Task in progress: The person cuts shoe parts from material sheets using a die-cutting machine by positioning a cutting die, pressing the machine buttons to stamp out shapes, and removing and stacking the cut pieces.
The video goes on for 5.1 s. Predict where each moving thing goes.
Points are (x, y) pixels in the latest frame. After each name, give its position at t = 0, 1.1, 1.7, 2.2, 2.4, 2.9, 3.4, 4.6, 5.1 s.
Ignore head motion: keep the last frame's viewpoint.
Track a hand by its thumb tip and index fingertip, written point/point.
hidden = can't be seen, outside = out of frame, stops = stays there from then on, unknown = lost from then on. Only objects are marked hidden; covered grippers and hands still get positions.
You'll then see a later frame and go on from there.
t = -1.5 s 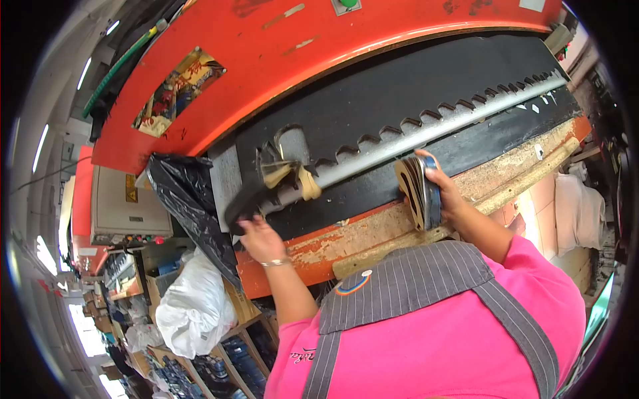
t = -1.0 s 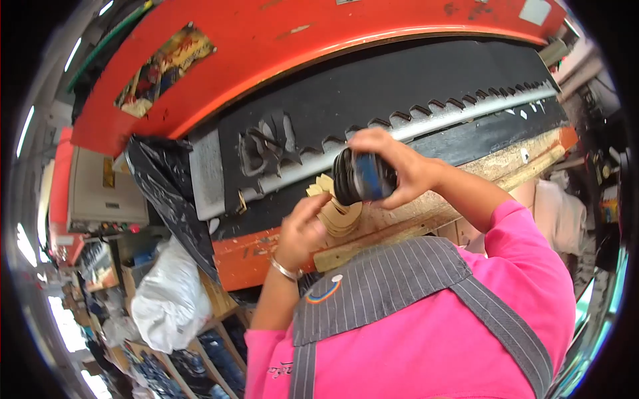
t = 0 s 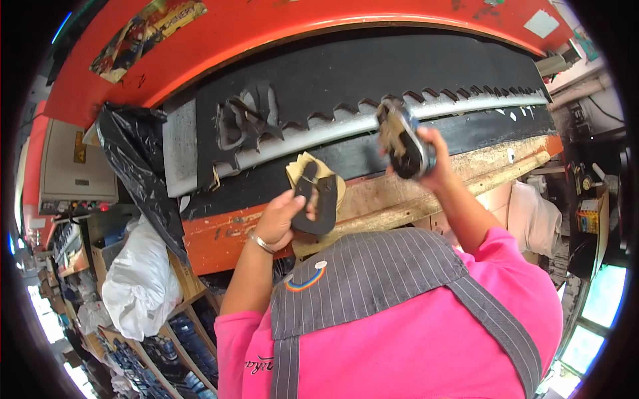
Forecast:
blue steel cutting die: (405, 140) (314, 81) (288, 92) (288, 92) (288, 92) (288, 92) (288, 92) (421, 164) (415, 200)
stack of black and tan U-shaped pieces: hidden hidden hidden hidden hidden hidden hidden (400, 249) (428, 249)
layered black material sheet: (369, 72) (369, 72) (377, 78) hidden hidden hidden (399, 120) (428, 142) (428, 142)
orange sliding press table with wooden handle: (384, 198) (384, 198) (381, 187) (450, 198) (450, 198) (430, 188) (401, 245) (391, 262) (391, 262)
left hand: (303, 197)/(312, 192) (283, 114)/(275, 101) (280, 98)/(268, 87) (514, 57)/(483, 67) (484, 121)/(456, 130) (406, 208)/(395, 211) (381, 261)/(375, 254) (268, 168)/(263, 151) (321, 171)/(294, 161)
right hand: (422, 129)/(386, 121) (307, 113)/(294, 68) (381, 103)/(388, 58) (602, 95)/(604, 98) (574, 116)/(588, 114) (436, 225)/(444, 211) (430, 285)/(429, 270) (423, 284)/(424, 244) (461, 259)/(437, 255)

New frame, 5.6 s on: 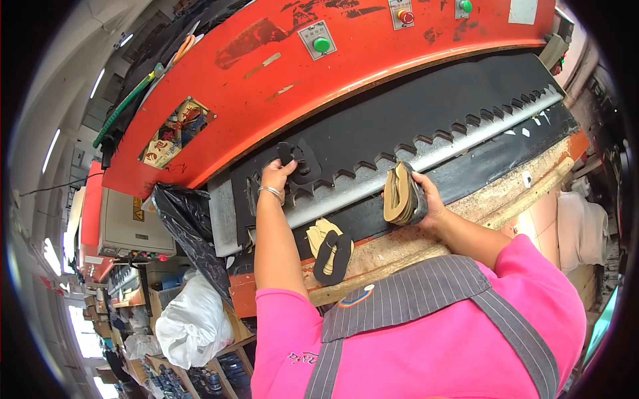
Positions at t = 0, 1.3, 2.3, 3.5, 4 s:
blue steel cutting die: (414, 196) (438, 162) (352, 138) hidden hidden
stack of black and tan U-shaped pieces: (299, 161) (326, 253) hidden hidden hidden
stack of black and tan U-shaped pieces: (397, 195) (307, 262) (354, 314) stops
orange sliding press table with wooden handle: (409, 241) (409, 241) (409, 241) (409, 241) (400, 202)
left hand: (291, 160)/(291, 157) (296, 267)/(300, 254) (326, 180)/(319, 167) (407, 86)/(394, 103) (396, 234)/(389, 238)
right hand: (413, 172)/(390, 178) (413, 174)/(403, 148) (338, 174)/(327, 137) (549, 38)/(560, 40) (427, 246)/(423, 219)

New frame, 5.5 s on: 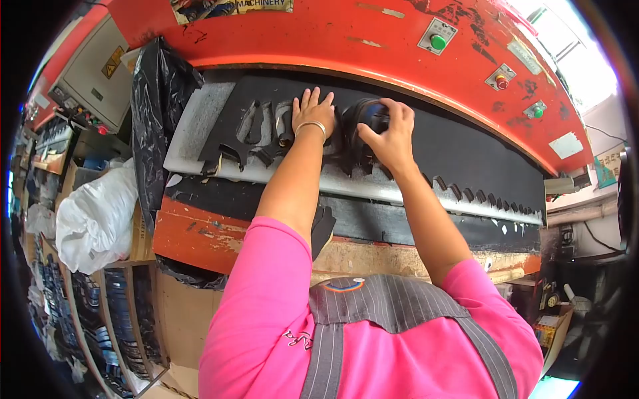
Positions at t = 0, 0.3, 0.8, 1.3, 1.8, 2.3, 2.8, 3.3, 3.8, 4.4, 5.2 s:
blue steel cutting die: (372, 125) (380, 124) (460, 270) (447, 256) (466, 257) (459, 254) (454, 243) (454, 249) (475, 231) (485, 206) (398, 133)
stack of black and tan U-shaped pieces: hidden (346, 135) (346, 135) (349, 132) (341, 127) (346, 112) (309, 197) stops
stack of black and tan U-shaped pieces: (355, 135) (366, 134) (448, 264) (432, 248) (452, 252) (445, 249) (438, 240) (415, 239) (456, 231) (320, 229) (288, 226)
left hand: (330, 108)/(329, 93) (331, 108)/(329, 93) (356, 109)/(344, 92) (353, 128)/(337, 114) (359, 117)/(360, 103) (365, 105)/(361, 91) (305, 222)/(309, 195) (421, 234)/(422, 235) (470, 231)/(468, 235) (338, 227)/(326, 219) (368, 154)/(374, 141)
right hand: (360, 128)/(384, 101) (363, 130)/(394, 104) (470, 257)/(447, 249) (456, 243)/(443, 229) (476, 246)/(470, 233) (467, 240)/(464, 224) (452, 246)/(462, 208) (446, 278)/(459, 236) (485, 237)/(464, 221) (496, 208)/(473, 201) (389, 161)/(409, 129)

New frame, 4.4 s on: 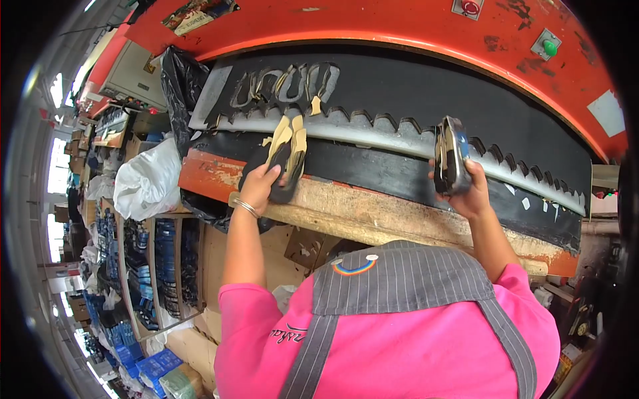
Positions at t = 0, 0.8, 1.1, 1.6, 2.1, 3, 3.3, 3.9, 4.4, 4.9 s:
blue steel cutting die: (452, 156) (353, 79) (347, 80) (343, 84) hidden hidden hidden (340, 162) (357, 205) (404, 267)
stack of black and tan U-shaped pieces: (283, 170) (254, 166) stops
stack of black and tan U-shaped pieces: hidden hidden hidden hidden hidden hidden hidden hidden (333, 171) (354, 146)
stack of black and tan U-shaped pieces: hidden hidden hidden hidden hidden hidden hidden hidden (358, 180) (414, 236)
layered black material sheet: (394, 90) (394, 90) (394, 90) (414, 104) hidden hidden (357, 182) (368, 267) stops
orange sliding press table with wooden handle: (369, 209) (369, 209) (369, 209) (357, 203) (347, 234) (347, 234) (344, 240) (368, 238) stops
left hand: (277, 165)/(274, 160) (325, 103)/(333, 91) (325, 101)/(332, 90) (319, 92)/(322, 77) (367, 62)/(347, 73) outside outside (326, 132)/(328, 121) (331, 113)/(335, 99) (356, 128)/(343, 115)
right hand: (468, 159)/(440, 148) (346, 108)/(367, 74) (340, 108)/(358, 74) (343, 104)/(370, 70) unknown

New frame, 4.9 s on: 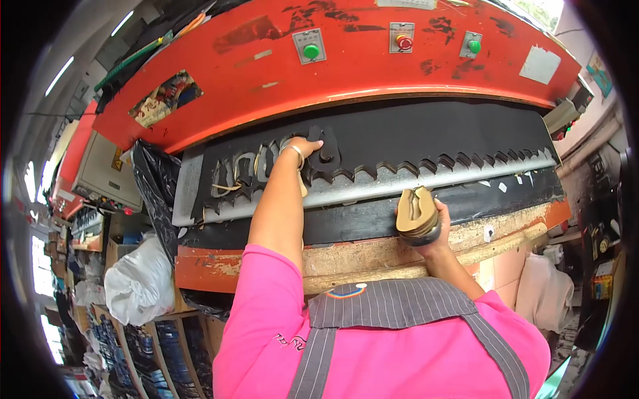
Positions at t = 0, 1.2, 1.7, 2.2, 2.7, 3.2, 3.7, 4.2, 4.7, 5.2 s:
blue steel cutting die: (424, 223) (369, 214) (368, 151) (348, 138) (348, 135) (363, 144) (363, 144) (363, 144) (363, 144) (350, 136)
stack of black and tan U-shaped pieces: (324, 152) (273, 239) (273, 239) (273, 239) (273, 239) hidden hidden hidden hidden hidden
stack of black and tan U-shaped pieces: (416, 211) (345, 224) (289, 241) stops
orange sliding press table with wooden handle: (374, 257) (374, 257) (374, 257) (374, 257) (374, 257) (374, 257) (374, 257) (395, 243) (412, 257) (412, 257)
left hand: (323, 142)/(310, 145) (346, 224)/(349, 213) (276, 219)/(245, 192) (343, 167)/(339, 153) (342, 168)/(339, 153) (336, 110)/(337, 110) (373, 221)/(362, 224) (383, 265)/(375, 263) (360, 190)/(356, 191) (335, 142)/(337, 133)
right hand: (436, 199)/(409, 193) (362, 196)/(349, 179) (383, 153)/(355, 143) (368, 163)/(358, 127) (361, 163)/(358, 133) (480, 77)/(492, 67) (463, 179)/(480, 158) (391, 271)/(389, 265) (385, 240)/(383, 223) (346, 142)/(353, 124)

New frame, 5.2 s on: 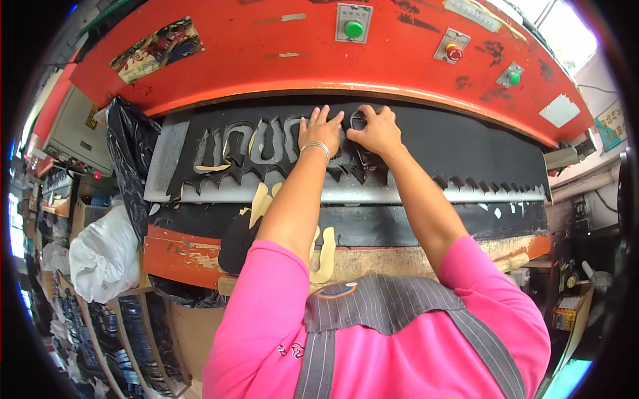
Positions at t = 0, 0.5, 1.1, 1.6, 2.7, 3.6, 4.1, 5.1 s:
blue steel cutting die: (361, 132) (394, 137) (493, 259) (500, 260) (484, 250) (446, 138) (438, 143) (447, 246)
stack of black and tan U-shaped pieces: hidden (357, 145) (357, 145) (346, 139) (363, 144) (350, 148) (379, 138) (341, 249)
stack of black and tan U-shaped pieces: hidden (375, 144) (471, 251) (479, 253) (463, 243) (424, 127) (417, 134) (398, 238)
left hand: (338, 126)/(340, 113) (337, 128)/(338, 115) (361, 122)/(342, 110) (354, 131)/(331, 109) (372, 133)/(368, 126) (342, 121)/(342, 125) (379, 133)/(370, 129) (363, 223)/(389, 235)
right hand: (352, 132)/(363, 110) (376, 146)/(412, 118) (490, 251)/(469, 236) (495, 249)/(476, 241) (480, 243)/(473, 220) (444, 119)/(438, 106) (432, 130)/(432, 113) (431, 246)/(422, 226)

